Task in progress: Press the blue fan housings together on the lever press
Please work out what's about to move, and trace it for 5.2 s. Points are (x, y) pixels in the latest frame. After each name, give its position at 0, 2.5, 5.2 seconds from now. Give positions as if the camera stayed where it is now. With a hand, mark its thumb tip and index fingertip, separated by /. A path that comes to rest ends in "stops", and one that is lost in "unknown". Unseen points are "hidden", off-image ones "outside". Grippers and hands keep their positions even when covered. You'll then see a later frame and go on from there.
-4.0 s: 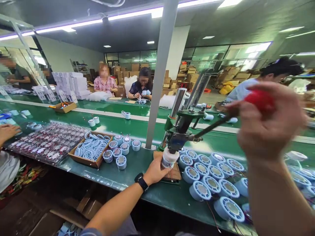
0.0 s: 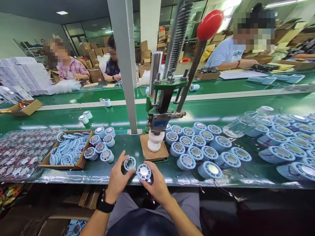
blue fan housing: (144, 173) (155, 142) (260, 172)
left hand: (133, 168)/(127, 152) (159, 150)/(146, 130) (73, 138)/(79, 136)

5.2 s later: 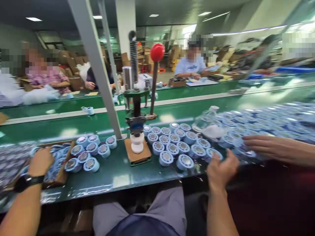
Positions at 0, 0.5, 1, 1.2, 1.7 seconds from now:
blue fan housing: (112, 142) (111, 142) (119, 161) (127, 169) (141, 177)
blue slotted ring cover: hidden hidden hidden (33, 155) (112, 173)
left hand: (48, 154)/(54, 150) (40, 156)/(45, 157) (32, 152)/(36, 150) (33, 152)/(37, 149) (111, 178)/(112, 170)
right hand: (211, 152)/(218, 147) (112, 147)/(105, 140) (114, 164)/(117, 158) (124, 176)/(118, 168) (135, 182)/(133, 177)

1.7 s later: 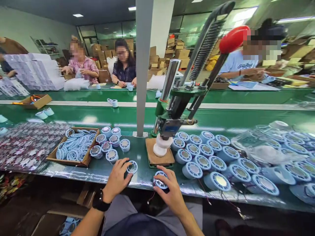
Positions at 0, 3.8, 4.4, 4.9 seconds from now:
press lever with red knob: (234, 39) (269, 58) (234, 38) (234, 38)
blue fan housing: (160, 180) (161, 148) (162, 148) (201, 163)
blue fan housing: hidden (130, 148) (139, 153) (139, 153)
left hand: (131, 171)/(132, 164) (131, 151)/(135, 143) (82, 140)/(83, 141) (79, 145)/(80, 141)
right hand: (155, 184)/(153, 178) (253, 74)/(260, 42) (156, 149)/(170, 137) unknown

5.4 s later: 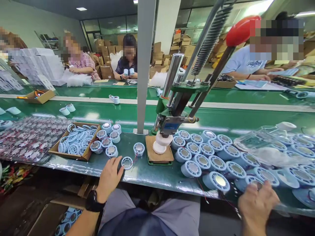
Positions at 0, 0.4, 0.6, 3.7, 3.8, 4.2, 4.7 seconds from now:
blue fan housing: (139, 149) (139, 149) (138, 147) (161, 145) (161, 144) (159, 164) (128, 139)
blue slotted ring cover: hidden hidden hidden (77, 131) (81, 128) (122, 162) (116, 163)
left hand: (122, 165)/(123, 157) (128, 167)/(129, 154) (128, 168)/(129, 156) (81, 131)/(81, 130) (86, 132)/(86, 128) (125, 165)/(126, 161) (117, 167)/(117, 161)
right hand: (249, 183)/(262, 176) (238, 191)/(254, 182) (139, 156)/(138, 145) (157, 142)/(174, 134) (157, 142)/(176, 135) (152, 161)/(158, 152) (125, 145)/(120, 142)

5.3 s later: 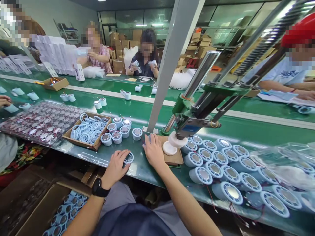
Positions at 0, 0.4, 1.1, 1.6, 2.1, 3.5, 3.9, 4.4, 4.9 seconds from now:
blue fan housing: (149, 140) (157, 171) (157, 169) (159, 168) (158, 157) (178, 150) (173, 148) (144, 155) (148, 142)
blue fan housing: (117, 137) (117, 137) (117, 137) (117, 137) (117, 137) (128, 139) (130, 148) (129, 150) (134, 162)
blue slotted ring cover: (128, 158) (133, 158) (151, 166) (152, 167) hidden hidden hidden hidden hidden
left hand: (128, 164)/(131, 153) (133, 161)/(130, 150) (149, 171)/(152, 156) (150, 171)/(152, 154) (154, 161)/(154, 149) (124, 143)/(127, 134) (132, 151)/(132, 140) (82, 135)/(87, 132) (80, 130)/(81, 127)
right hand: (145, 146)/(146, 137) (153, 176)/(155, 165) (152, 176)/(155, 159) (150, 173)/(160, 157) (220, 137)/(231, 109) (254, 111)/(310, 83) (167, 142)/(189, 136) (143, 157)/(140, 149) (130, 170)/(128, 164)

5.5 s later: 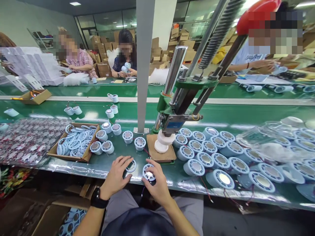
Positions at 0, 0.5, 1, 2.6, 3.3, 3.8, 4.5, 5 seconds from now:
press lever with red knob: (257, 16) (257, 16) (257, 16) hidden (234, 32) stops
blue fan housing: (149, 173) (146, 171) (144, 173) (162, 141) (133, 146) stops
blue fan housing: hidden hidden hidden (122, 116) (122, 116) (119, 132) (115, 160) (114, 152)
blue slotted ring cover: (130, 165) (136, 165) (145, 169) hidden hidden hidden hidden hidden
left hand: (129, 171)/(133, 158) (137, 170)/(133, 154) (145, 174)/(141, 157) (168, 150)/(156, 130) (121, 149)/(123, 141) unknown
right hand: (145, 177)/(145, 173) (145, 176)/(146, 162) (144, 175)/(147, 159) unknown

